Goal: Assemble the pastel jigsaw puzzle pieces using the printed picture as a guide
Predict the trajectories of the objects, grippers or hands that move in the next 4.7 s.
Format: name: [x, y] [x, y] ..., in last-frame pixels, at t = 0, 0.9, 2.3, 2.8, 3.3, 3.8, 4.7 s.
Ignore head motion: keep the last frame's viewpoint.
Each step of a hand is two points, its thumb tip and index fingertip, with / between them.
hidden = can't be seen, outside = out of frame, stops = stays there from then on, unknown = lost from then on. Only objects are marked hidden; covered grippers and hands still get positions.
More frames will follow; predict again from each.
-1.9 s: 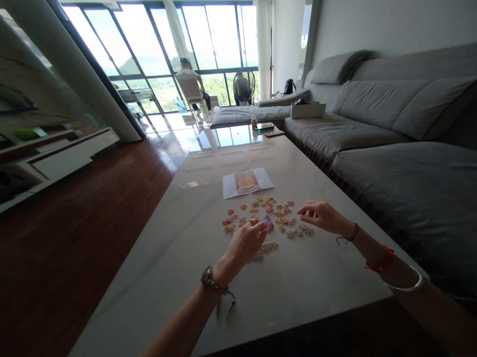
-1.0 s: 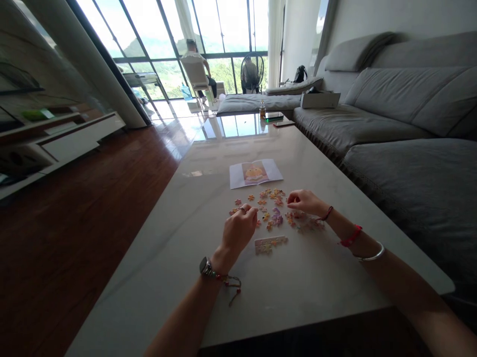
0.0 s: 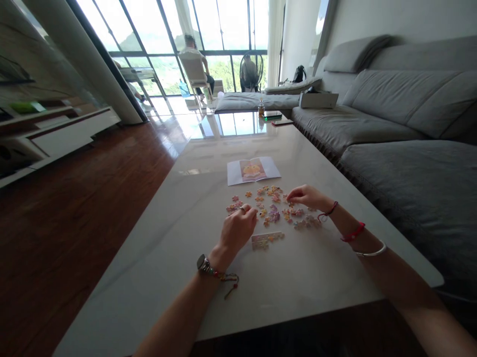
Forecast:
left hand: [255, 215]/[257, 215] [252, 212]/[254, 211] [258, 216]/[260, 214] [258, 216]/[261, 215] [264, 220]/[267, 220] [277, 242]/[285, 239] [276, 240]/[285, 237]
right hand: [291, 200]/[287, 201] [306, 208]/[303, 208] [302, 216]/[301, 216] [315, 220]/[311, 214] [312, 219]/[312, 216] [307, 223]/[301, 217] [313, 219]/[308, 218]

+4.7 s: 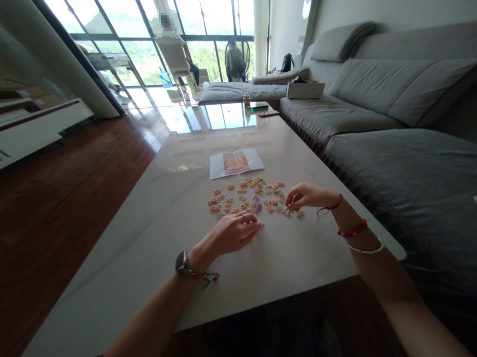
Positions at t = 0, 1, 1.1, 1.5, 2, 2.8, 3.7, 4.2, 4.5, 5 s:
pale green-pink puzzle piece: [300, 214] [299, 214] [298, 215] [270, 221] [278, 217] [297, 210] stops
left hand: [254, 232]/[264, 228] [252, 229]/[259, 226] [253, 229]/[259, 227] [253, 231]/[262, 229] [254, 231]/[261, 229] [249, 214]/[256, 210] [230, 196]/[235, 194] stops
right hand: [291, 209]/[287, 209] [301, 216]/[296, 213] [299, 217]/[297, 214] [272, 218]/[270, 219] [279, 216]/[279, 217] [289, 181]/[288, 182] [267, 194]/[265, 190] [280, 182]/[279, 182] [279, 195]/[277, 193] [279, 191]/[276, 191]

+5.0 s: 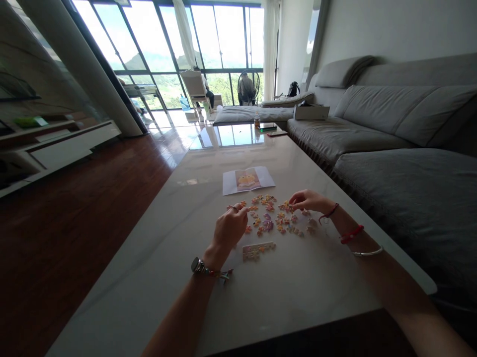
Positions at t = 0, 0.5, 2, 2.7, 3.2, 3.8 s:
peach and yellow puzzle piece: [306, 213] hidden hidden hidden [305, 214] [280, 245]
left hand: [245, 215]/[249, 213] [243, 217]/[245, 215] [223, 213]/[226, 210] [228, 211]/[229, 209] [263, 233]/[268, 232] [268, 245]/[272, 244]
right hand: [291, 209]/[289, 208] [291, 207]/[289, 207] [303, 215]/[298, 209] [302, 215]/[302, 218] [305, 213]/[305, 214] [284, 241]/[278, 244]

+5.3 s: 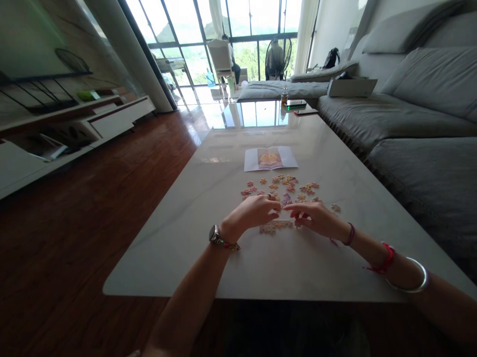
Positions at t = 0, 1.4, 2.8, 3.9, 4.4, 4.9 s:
peach and yellow puzzle piece: [294, 222] [297, 218] [340, 194] stops
left hand: [276, 216]/[279, 214] [265, 204]/[266, 205] [244, 192]/[244, 193] [273, 198]/[278, 193] [275, 200]/[278, 197] [279, 201]/[279, 202]
right hand: [297, 220]/[284, 211] [298, 221]/[295, 219] [341, 186]/[338, 187] [313, 208]/[311, 206] [312, 212]/[312, 210] [311, 212]/[312, 214]

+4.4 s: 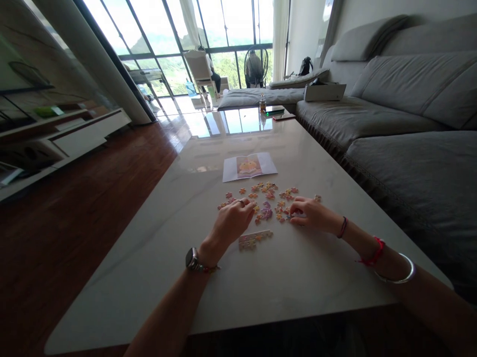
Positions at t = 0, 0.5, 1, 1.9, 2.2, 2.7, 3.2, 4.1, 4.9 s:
blue-grey puzzle piece: [288, 218] [285, 223] [272, 239] [268, 240] [268, 241] [268, 241] [269, 240] [268, 240] hidden
left hand: [253, 212]/[257, 208] [257, 214]/[258, 214] [261, 227]/[267, 226] [261, 233]/[264, 236] stops
right hand: [292, 220]/[292, 218] [290, 221]/[291, 223] [275, 236]/[274, 234] [274, 235]/[271, 240] [273, 236]/[269, 239] [270, 243]/[264, 240] [268, 245]/[263, 241] [271, 243]/[263, 239] [269, 249]/[267, 248]

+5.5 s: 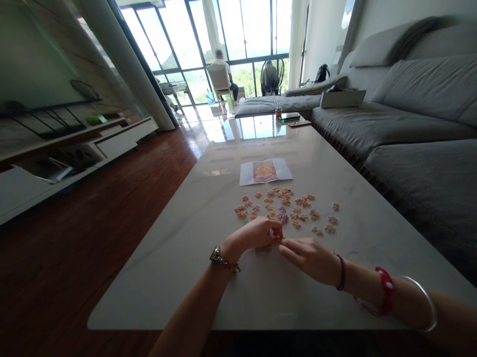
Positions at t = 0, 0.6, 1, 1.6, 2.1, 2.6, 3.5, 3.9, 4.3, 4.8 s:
pale green-pink puzzle piece: [329, 229] [330, 228] [330, 227] [330, 224] [305, 231] [287, 239] [326, 229] [328, 230] [328, 230] hidden
pale lilac puzzle piece: [332, 220] [332, 220] [332, 220] [332, 220] [332, 220] [332, 220] [333, 219] [333, 219] [324, 219] [289, 235]
left hand: [276, 239]/[280, 241] [276, 226]/[274, 231] [274, 221]/[271, 225] [274, 222]/[271, 225] [276, 225]/[274, 227] [280, 236]/[281, 234] [283, 239]/[280, 239] [281, 229]/[277, 231] [280, 228]/[276, 231] [280, 238]/[280, 240]
right hand: [285, 255]/[281, 258] [315, 219]/[308, 221] [334, 230]/[328, 222] [329, 224]/[330, 224] [307, 234]/[307, 233] [293, 235]/[292, 236] [326, 228]/[326, 229] [338, 220]/[334, 215] [323, 220]/[323, 219] [293, 233]/[287, 233]

